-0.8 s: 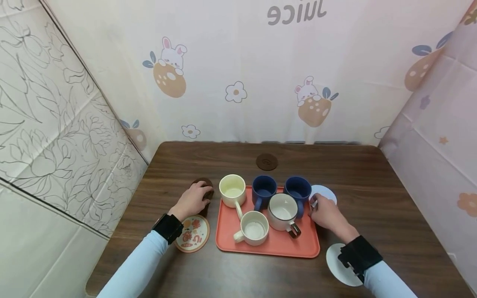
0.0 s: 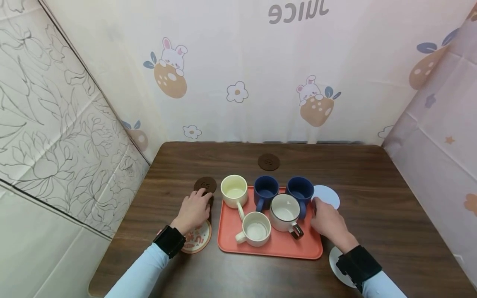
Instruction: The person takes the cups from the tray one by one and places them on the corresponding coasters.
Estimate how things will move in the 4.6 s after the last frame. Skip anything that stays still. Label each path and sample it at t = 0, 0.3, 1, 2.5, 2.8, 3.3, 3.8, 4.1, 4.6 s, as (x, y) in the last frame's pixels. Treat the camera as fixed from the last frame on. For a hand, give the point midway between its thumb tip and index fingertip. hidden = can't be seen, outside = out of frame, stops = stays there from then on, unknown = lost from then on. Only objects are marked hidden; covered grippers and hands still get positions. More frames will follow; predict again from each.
dark brown round coaster: (205, 186) (205, 185) (208, 182) (218, 174) (220, 174) (224, 170) (229, 166) (230, 164) (232, 162)
left hand: (217, 201) (215, 200) (216, 198) (221, 191) (221, 189) (224, 185) (228, 180) (229, 177) (232, 175)

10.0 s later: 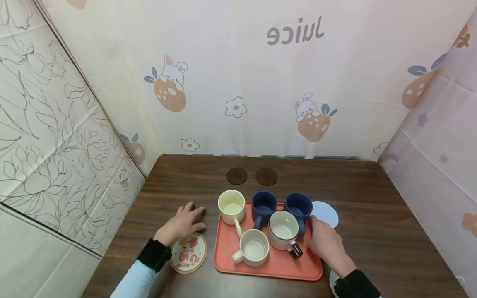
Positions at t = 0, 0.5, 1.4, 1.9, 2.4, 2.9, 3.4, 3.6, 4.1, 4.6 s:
white coaster with orange pattern: (189, 252) (189, 251) (190, 245) (190, 243) (190, 235) (190, 231) (192, 226) (193, 224) (195, 216) (197, 210)
left hand: (211, 218) (206, 255) (207, 253) (198, 252) (197, 243) (198, 240) (199, 235) (200, 232) (202, 223) (204, 218)

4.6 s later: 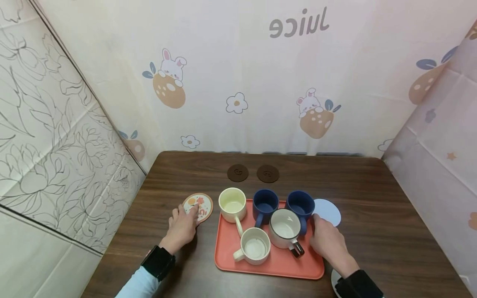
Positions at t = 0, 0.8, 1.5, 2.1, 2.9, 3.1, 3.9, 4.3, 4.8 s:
white coaster with orange pattern: (198, 208) (198, 206) (199, 202) (201, 197) (204, 187) (204, 184) (205, 179) stops
left hand: (205, 216) (206, 214) (208, 208) (209, 203) (212, 195) (213, 193) (213, 186) stops

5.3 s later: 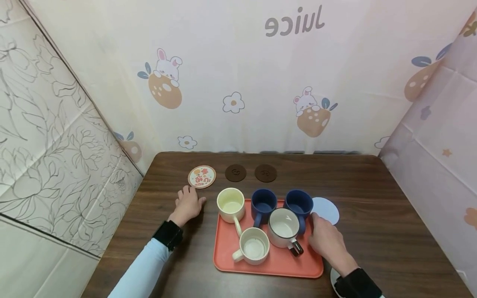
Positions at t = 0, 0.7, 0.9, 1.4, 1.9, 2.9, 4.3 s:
light blue round coaster: (324, 211) (324, 211) (324, 211) (324, 212) (324, 210) (321, 204) (312, 191)
left hand: (206, 196) (226, 240) stops
right hand: (318, 230) (319, 229) (321, 226) (331, 221) (332, 218) (330, 213) (320, 197)

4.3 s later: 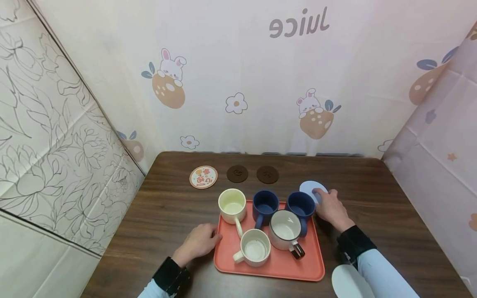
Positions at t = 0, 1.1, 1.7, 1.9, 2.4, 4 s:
light blue round coaster: (314, 193) (306, 184) (304, 181) stops
right hand: (322, 200) (315, 190) (312, 186) (311, 185) (310, 183) (343, 267)

